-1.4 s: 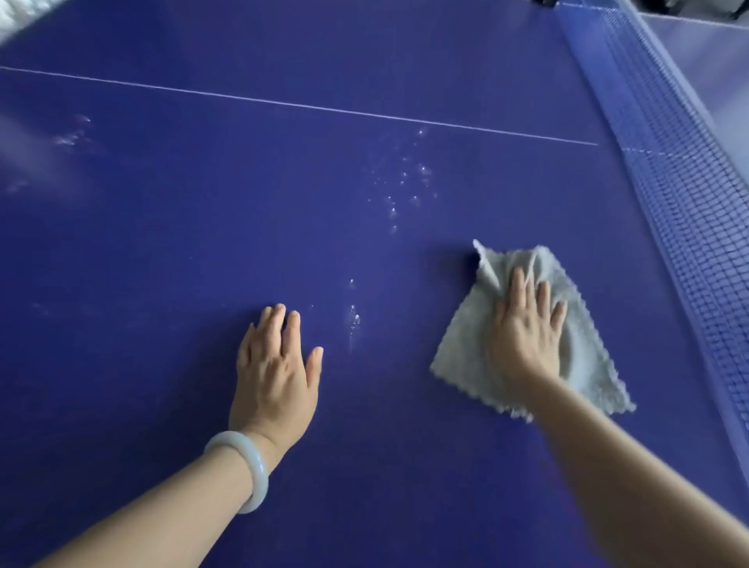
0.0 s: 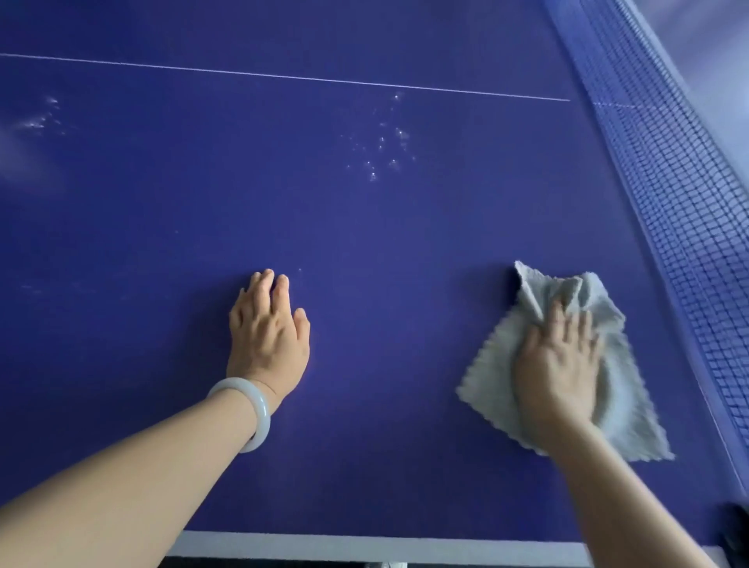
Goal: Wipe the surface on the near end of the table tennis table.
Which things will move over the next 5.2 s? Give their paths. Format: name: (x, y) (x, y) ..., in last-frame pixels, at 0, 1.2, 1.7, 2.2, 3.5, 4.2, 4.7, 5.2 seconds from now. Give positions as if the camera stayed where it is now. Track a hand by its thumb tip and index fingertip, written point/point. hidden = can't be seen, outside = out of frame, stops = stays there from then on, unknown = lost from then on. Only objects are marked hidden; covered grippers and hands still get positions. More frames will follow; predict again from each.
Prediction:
gray cleaning cloth: (564, 365) (532, 439) (264, 435) (172, 397) (263, 260) (420, 199) (372, 183) (399, 132)
left hand: (294, 314)/(277, 284) (231, 332)/(238, 295) (260, 374)/(258, 333) (217, 390)/(222, 337) (291, 255)/(295, 221) (456, 195)/(465, 166) (403, 178)/(397, 150) (430, 127)/(435, 104)
right hand: (539, 327)/(565, 300) (497, 391)/(533, 361) (390, 377)/(385, 328) (428, 314)/(456, 293) (493, 214)/(514, 199) (477, 161)/(506, 155) stops

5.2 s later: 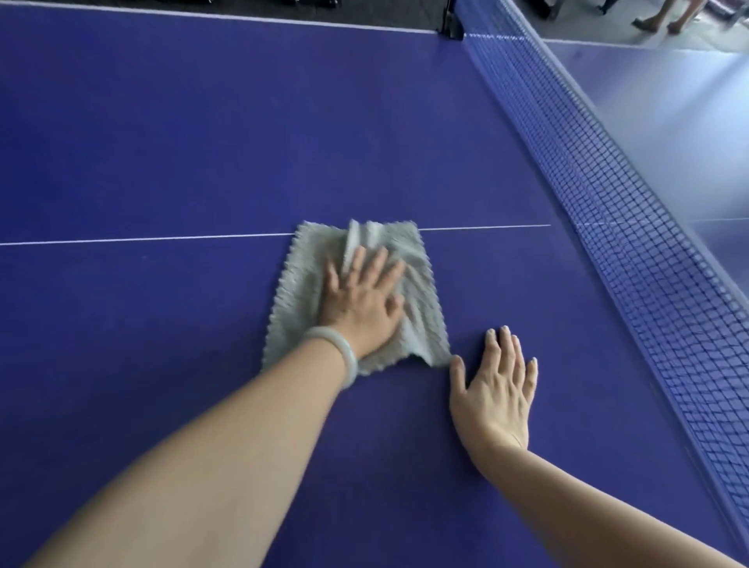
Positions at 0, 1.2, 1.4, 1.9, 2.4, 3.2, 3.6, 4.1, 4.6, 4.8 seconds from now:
gray cleaning cloth: (355, 300) (269, 467) (234, 447) (230, 463) (185, 507) outside (127, 455) (128, 453) (232, 307) (113, 291)
left hand: (395, 293)/(396, 258) (315, 452)/(308, 394) (234, 434)/(245, 376) (292, 460)/(276, 402) (240, 465)/(224, 406) outside/(353, 549) (173, 436)/(178, 389) (181, 441)/(186, 388) (269, 301)/(282, 268) (152, 278)/(140, 244)
right hand: (461, 355)/(499, 327) (376, 407)/(403, 364) (364, 412)/(399, 367) (362, 415)/(399, 369) (361, 415)/(399, 368) (362, 412)/(399, 366) (367, 411)/(399, 366) (324, 333)/(358, 313) (307, 333)/(353, 311) (304, 334)/(348, 306)

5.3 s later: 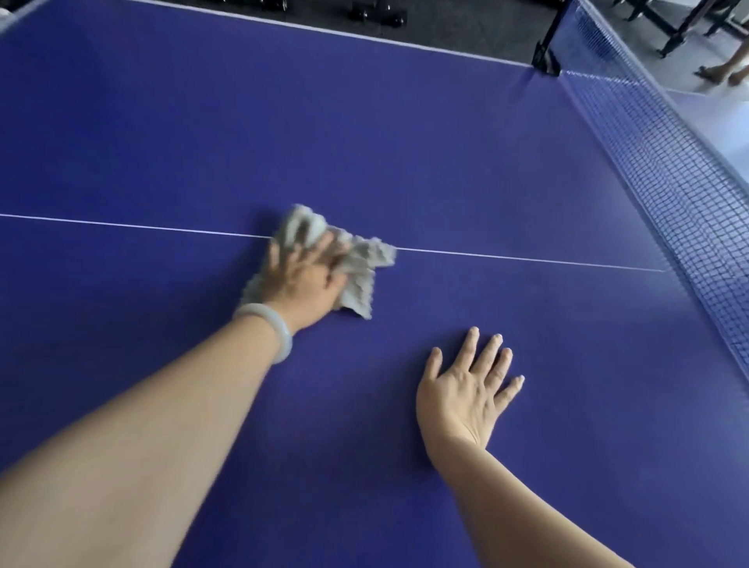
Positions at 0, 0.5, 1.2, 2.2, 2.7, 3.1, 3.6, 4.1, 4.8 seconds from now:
gray cleaning cloth: (314, 269) (331, 538) (307, 504) outside outside outside outside outside outside
left hand: (340, 270)/(343, 236) (376, 523)/(382, 457) (345, 501)/(352, 440) outside outside outside outside outside outside
right hand: (443, 352)/(483, 331) (442, 352)/(480, 333) outside/(467, 516) outside/(467, 519) outside/(464, 517) outside outside outside outside

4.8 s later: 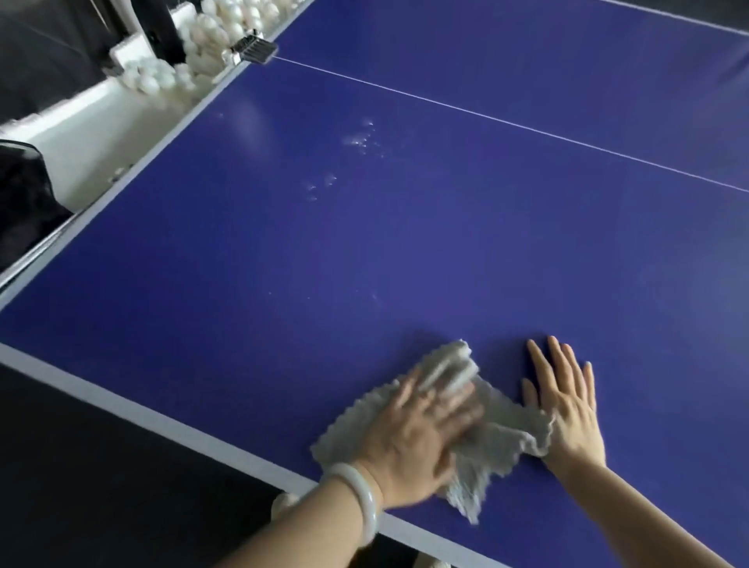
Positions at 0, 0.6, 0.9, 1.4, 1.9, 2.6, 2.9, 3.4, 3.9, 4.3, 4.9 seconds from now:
gray cleaning cloth: (433, 427) (312, 339) (364, 273) (390, 282) (378, 224) (391, 240) (401, 252) (429, 178) (427, 144) (367, 217) (386, 205)
left hand: (447, 448)/(473, 399) (339, 352)/(360, 314) (392, 275)/(407, 250) (426, 293)/(445, 254) (403, 225)/(400, 194) (300, 196)/(293, 175) (301, 194)/(294, 178) (301, 189)/(296, 175) (299, 193)/(294, 179) stops
right hand: (529, 380)/(537, 347) (454, 276)/(481, 263) (456, 274)/(481, 262) (454, 270)/(480, 260) (447, 273)/(472, 264) (455, 263)/(479, 254) (369, 201)/(415, 184) (394, 147)/(400, 140) (427, 119)/(426, 95) (333, 190)/(333, 169) (354, 193)/(342, 174)

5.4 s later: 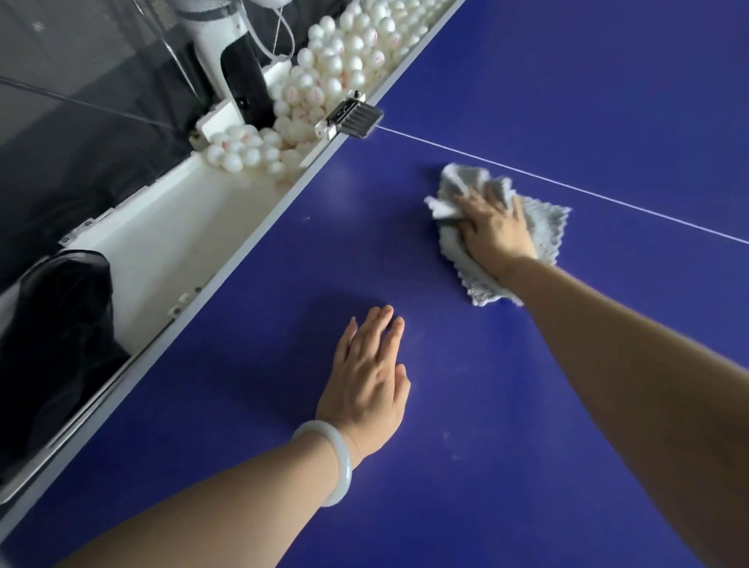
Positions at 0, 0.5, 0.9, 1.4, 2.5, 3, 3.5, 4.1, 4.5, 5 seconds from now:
gray cleaning cloth: (496, 232) (504, 344) (477, 299) (453, 203) (462, 249) (514, 351) (557, 438) (569, 487) outside (593, 557)
left hand: (396, 364)/(394, 324) (346, 340)/(358, 309) (256, 317)/(259, 288) (257, 321)/(260, 291) (261, 323)/(262, 292) (261, 324)/(260, 291) (259, 325)/(258, 293) (255, 324)/(259, 299) (440, 511)/(451, 447) (441, 515)/(448, 447)
right hand: (464, 224)/(454, 192) (462, 318)/(460, 282) (446, 270)/(444, 238) (427, 178)/(433, 158) (426, 234)/(410, 206) (473, 289)/(473, 299) (522, 390)/(511, 340) (527, 448)/(563, 412) outside (586, 542)/(615, 474)

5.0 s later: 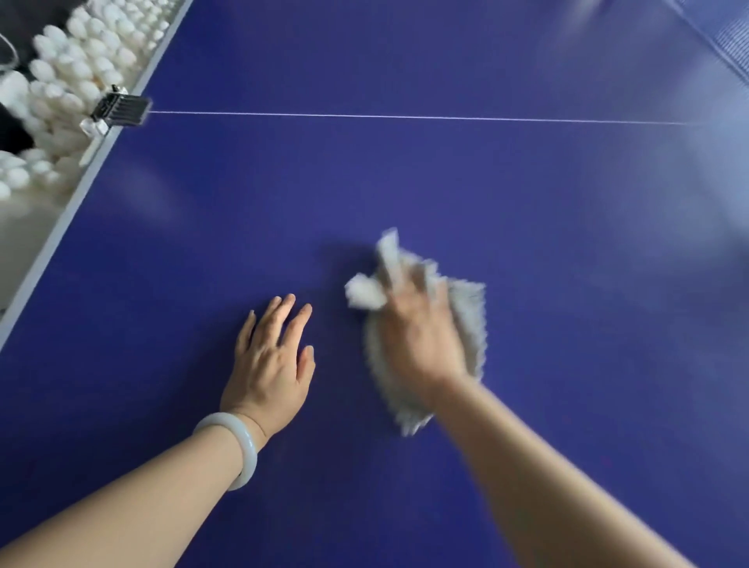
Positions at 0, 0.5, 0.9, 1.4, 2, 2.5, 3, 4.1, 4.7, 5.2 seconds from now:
gray cleaning cloth: (419, 328) (511, 371) (421, 419) (280, 522) (142, 516) (161, 490) outside outside outside outside
left hand: (307, 347)/(302, 313) (302, 345)/(301, 307) (285, 345)/(296, 314) (127, 472)/(137, 420) (61, 472)/(60, 418) (199, 460)/(171, 402) outside outside outside outside
right hand: (400, 311)/(391, 257) (477, 354)/(485, 318) (384, 388)/(376, 342) (231, 508)/(231, 450) (67, 514)/(53, 449) (260, 405)/(283, 358) (231, 418)/(244, 367) (241, 411)/(245, 369) stops

